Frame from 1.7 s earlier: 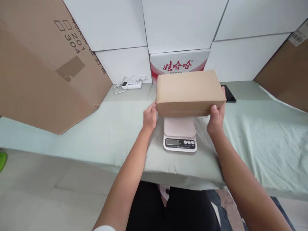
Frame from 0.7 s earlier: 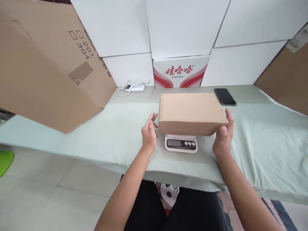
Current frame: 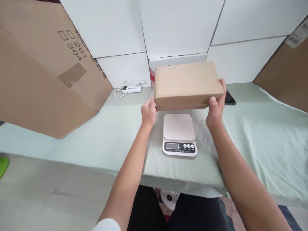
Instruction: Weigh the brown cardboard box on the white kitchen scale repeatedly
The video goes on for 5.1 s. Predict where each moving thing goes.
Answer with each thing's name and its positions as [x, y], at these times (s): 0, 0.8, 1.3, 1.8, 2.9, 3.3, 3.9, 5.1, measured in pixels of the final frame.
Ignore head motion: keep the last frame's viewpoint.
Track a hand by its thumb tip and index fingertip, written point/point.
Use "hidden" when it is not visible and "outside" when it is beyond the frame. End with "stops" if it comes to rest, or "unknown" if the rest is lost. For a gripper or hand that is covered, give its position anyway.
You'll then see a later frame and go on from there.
small brown cardboard box: [188, 85] [183, 93] [183, 97] [182, 98] [182, 98] [182, 98] [182, 98] [187, 110]
left hand: [152, 94]/[159, 104] [156, 97]/[162, 104] [157, 99]/[162, 109] [158, 100]/[161, 111] [157, 101]/[159, 112] [157, 102]/[158, 112] [154, 99]/[158, 104] [154, 115]/[157, 128]
right hand: [212, 97]/[219, 77] [201, 102]/[208, 85] [198, 101]/[203, 90] [198, 102]/[202, 91] [199, 102]/[201, 93] [198, 102]/[200, 93] [199, 102]/[204, 92] [215, 120]/[219, 100]

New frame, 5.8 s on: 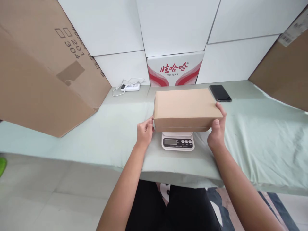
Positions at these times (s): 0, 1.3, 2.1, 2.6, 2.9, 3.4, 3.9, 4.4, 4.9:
small brown cardboard box: [187, 110] [179, 89] [180, 95] [180, 95] [180, 95] [178, 89] [184, 110] [184, 112] [188, 99]
left hand: [152, 117]/[155, 130] [151, 96]/[155, 109] [155, 96]/[161, 106] [146, 96]/[152, 97] unknown
right hand: [216, 120]/[215, 103] [196, 97]/[202, 83] [194, 98]/[201, 88] [198, 98]/[202, 88] [198, 98]/[201, 89] [195, 100]/[204, 83] [206, 126]/[217, 106] [214, 124]/[220, 103] [222, 116]/[227, 88]

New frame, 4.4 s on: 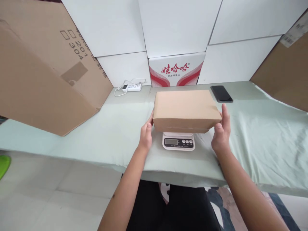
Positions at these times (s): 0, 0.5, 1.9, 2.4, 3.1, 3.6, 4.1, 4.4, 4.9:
small brown cardboard box: [185, 112] [188, 99] [180, 96] [183, 89] [185, 110] [185, 111] [187, 85] [181, 95] [182, 97]
left hand: [148, 121]/[157, 113] [144, 114]/[156, 106] [147, 97]/[154, 96] [154, 98]/[162, 94] [148, 125]/[159, 113] [142, 124]/[151, 111] [148, 97]/[159, 91] [154, 97]/[161, 96] [134, 96]/[139, 92]
right hand: [215, 124]/[221, 104] [222, 116]/[228, 89] [201, 100]/[204, 90] [198, 100]/[203, 84] [206, 125]/[216, 104] unknown

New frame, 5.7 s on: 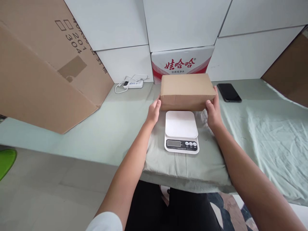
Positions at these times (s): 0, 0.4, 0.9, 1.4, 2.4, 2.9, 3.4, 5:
small brown cardboard box: [187, 92] [189, 107] [190, 109] [187, 85] [184, 94] [184, 94] [184, 94] [191, 103]
left hand: [159, 98]/[164, 94] [147, 122]/[160, 111] [149, 121]/[160, 112] [151, 90]/[162, 89] [140, 94]/[145, 91] unknown
right hand: [206, 102]/[210, 86] [217, 126]/[227, 104] unknown

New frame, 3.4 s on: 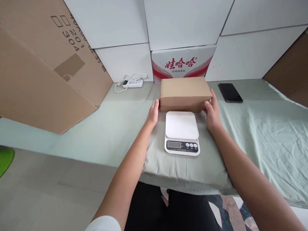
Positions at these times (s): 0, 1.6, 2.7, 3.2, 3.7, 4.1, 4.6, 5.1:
small brown cardboard box: [185, 94] [192, 103] [183, 95] [183, 95] [188, 89] [190, 105] [191, 111] [189, 85]
left hand: [157, 97]/[165, 96] [149, 122]/[160, 107] [147, 96]/[153, 93] [154, 97]/[160, 96] [157, 102]/[162, 95] [150, 122]/[159, 110] [149, 128]/[156, 113] [153, 96]/[161, 90]
right hand: [204, 102]/[208, 89] [223, 123]/[236, 98] [213, 101]/[223, 86] [203, 102]/[208, 89] [206, 103]/[217, 82] [213, 125]/[229, 101] unknown

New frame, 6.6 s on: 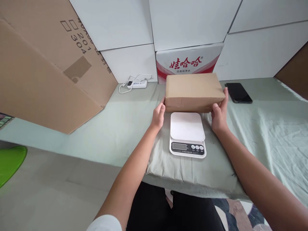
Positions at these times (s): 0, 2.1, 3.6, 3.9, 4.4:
small brown cardboard box: [193, 93] [201, 110] [192, 95] stops
left hand: [163, 102]/[168, 96] [155, 127]/[166, 115] [146, 95]/[154, 93] [146, 95]/[155, 93] [164, 98]/[169, 97]
right hand: [212, 107]/[223, 87] [238, 127]/[240, 103] [222, 100]/[236, 89] [220, 100]/[226, 90] unknown

